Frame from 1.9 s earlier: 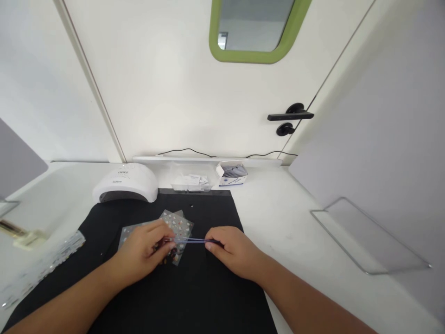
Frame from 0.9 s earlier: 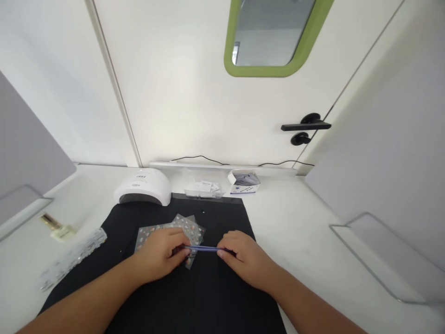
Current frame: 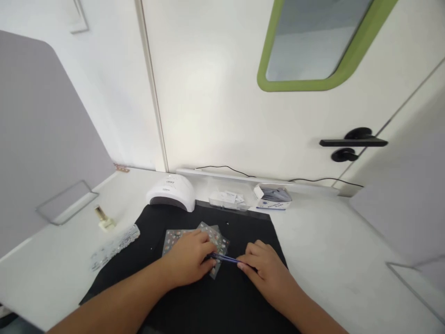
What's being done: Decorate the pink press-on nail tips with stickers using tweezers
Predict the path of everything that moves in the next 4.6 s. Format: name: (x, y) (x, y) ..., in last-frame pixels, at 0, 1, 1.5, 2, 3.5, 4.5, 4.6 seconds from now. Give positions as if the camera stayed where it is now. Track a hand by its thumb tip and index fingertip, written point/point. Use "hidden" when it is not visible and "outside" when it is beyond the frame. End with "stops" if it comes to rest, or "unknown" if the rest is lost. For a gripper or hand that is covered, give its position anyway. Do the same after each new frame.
blue-purple tweezers: (229, 260) hidden hidden (226, 254) (218, 252) stops
pink nail tip on small stand: (124, 169) hidden hidden hidden hidden (161, 216) (161, 214)
left hand: (214, 262)/(215, 256) (134, 171)/(136, 167) (138, 174)/(140, 170) (139, 176)/(143, 172) (164, 228)/(170, 220) (154, 226)/(152, 218) (154, 220)/(152, 213)

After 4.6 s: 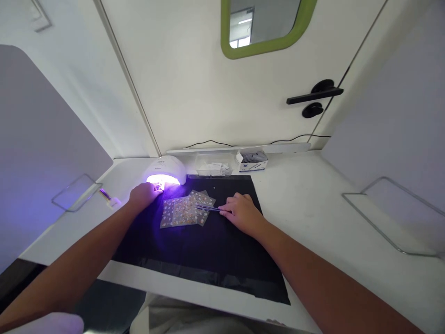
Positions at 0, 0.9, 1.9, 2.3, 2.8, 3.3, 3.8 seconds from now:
pink nail tip on small stand: (159, 187) (164, 180) (168, 182) stops
left hand: (156, 196)/(154, 191) (162, 187)/(159, 182) (170, 164)/(168, 158) (184, 173)/(187, 172) (204, 211)/(208, 202) (205, 212)/(205, 214) (205, 214)/(206, 217)

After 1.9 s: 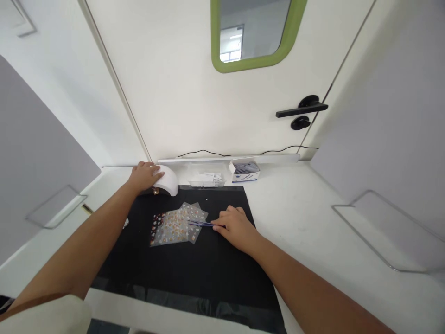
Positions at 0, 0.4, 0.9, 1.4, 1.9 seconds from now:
left hand: (160, 173)/(158, 167) (173, 185)/(177, 183) (194, 226)/(199, 215) (194, 227)/(195, 229) (195, 229)/(196, 232)

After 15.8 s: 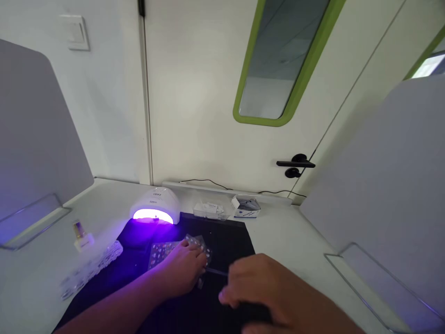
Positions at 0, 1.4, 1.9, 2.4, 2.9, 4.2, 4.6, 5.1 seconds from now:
left hand: (203, 269)/(202, 269) (201, 267)/(202, 277) (199, 265)/(203, 271) (199, 267)/(201, 272) (198, 266)/(201, 271) (201, 270)/(201, 281) stops

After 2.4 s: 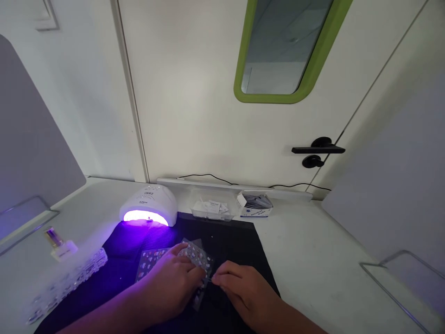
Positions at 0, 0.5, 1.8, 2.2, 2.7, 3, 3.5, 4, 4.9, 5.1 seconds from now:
blue-purple tweezers: (212, 281) (211, 279) (210, 288) (212, 291) (210, 290) (210, 290) (210, 292) (212, 292) (217, 294) (217, 294)
left hand: (195, 280)/(198, 286) (195, 278)/(198, 285) (197, 284)/(198, 297) (197, 289)/(201, 297) (197, 289)/(200, 297) (196, 289)/(200, 297) (197, 289)/(201, 298) stops
right hand: (222, 283)/(209, 285) (220, 280)/(212, 287) (222, 299)/(210, 290) (223, 297)/(212, 293) (220, 293)/(211, 293) (220, 293)/(211, 293) (220, 294)/(212, 293) (220, 296)/(212, 289) (218, 304)/(212, 291) (220, 303)/(213, 293)

